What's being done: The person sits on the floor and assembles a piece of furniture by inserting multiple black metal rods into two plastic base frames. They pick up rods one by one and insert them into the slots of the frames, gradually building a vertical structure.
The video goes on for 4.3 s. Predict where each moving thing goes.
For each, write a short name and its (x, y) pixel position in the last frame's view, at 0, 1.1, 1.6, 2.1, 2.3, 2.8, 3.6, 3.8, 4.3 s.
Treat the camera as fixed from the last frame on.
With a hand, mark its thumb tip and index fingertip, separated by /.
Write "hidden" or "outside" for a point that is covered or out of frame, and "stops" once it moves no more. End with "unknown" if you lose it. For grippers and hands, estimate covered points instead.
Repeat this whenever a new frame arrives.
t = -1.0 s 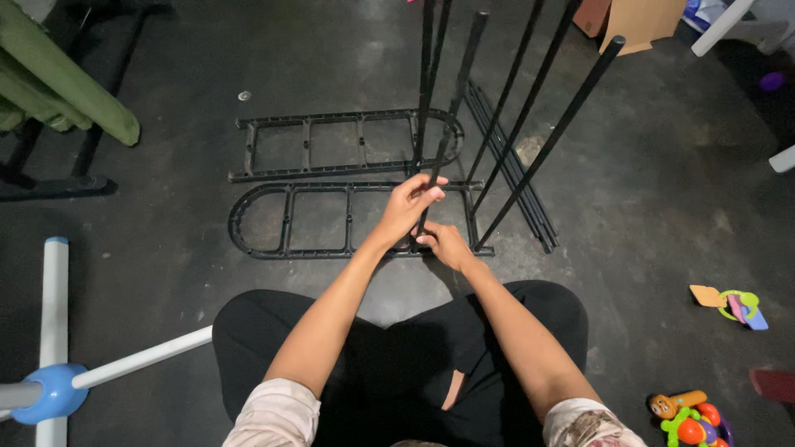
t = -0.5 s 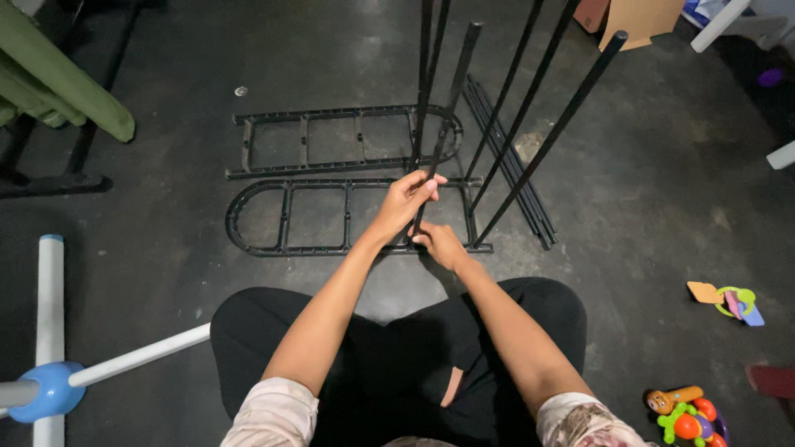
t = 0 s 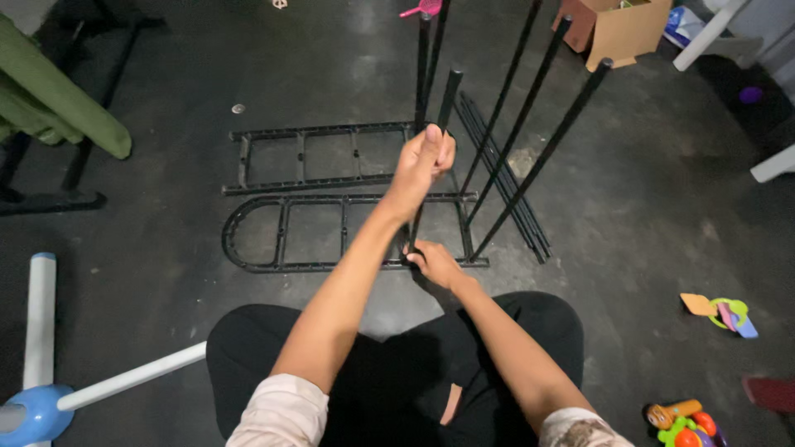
black metal rod: (434, 161) (426, 140) (458, 216) (432, 179) (453, 179) (471, 138) (483, 145) (490, 157) (468, 140)
black plastic arched base frame with upright rods: (345, 232) (345, 232) (345, 232) (345, 232) (345, 232) (361, 226) stops
left hand: (431, 128)/(441, 160) (419, 100)/(420, 138) (456, 214)/(443, 227) (431, 165)/(429, 193) (407, 188)/(420, 170) (394, 271)/(397, 252) (408, 260)/(408, 249) (409, 259)/(409, 250) (403, 257)/(404, 246)
right hand: (407, 257)/(406, 249) (405, 208)/(409, 230) (449, 254)/(439, 245) (407, 227)/(407, 235) (412, 218)/(412, 238) (431, 192)/(436, 216) (439, 194)/(441, 220) (441, 199)/(442, 224) (445, 221)/(452, 216)

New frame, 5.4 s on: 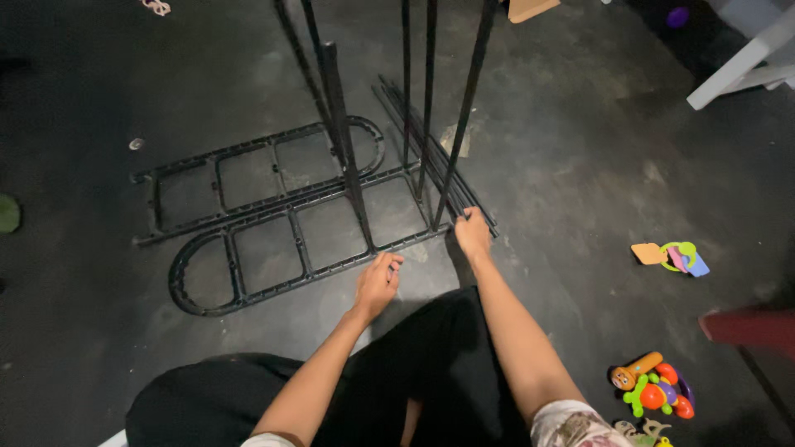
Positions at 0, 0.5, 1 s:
black metal rod: (430, 159) (492, 109) (314, 119)
left hand: (395, 274)/(401, 261) (397, 258)/(401, 242) (347, 244)/(339, 222)
right hand: (461, 217)/(467, 213) (455, 221)/(448, 216) (347, 262)/(348, 251)

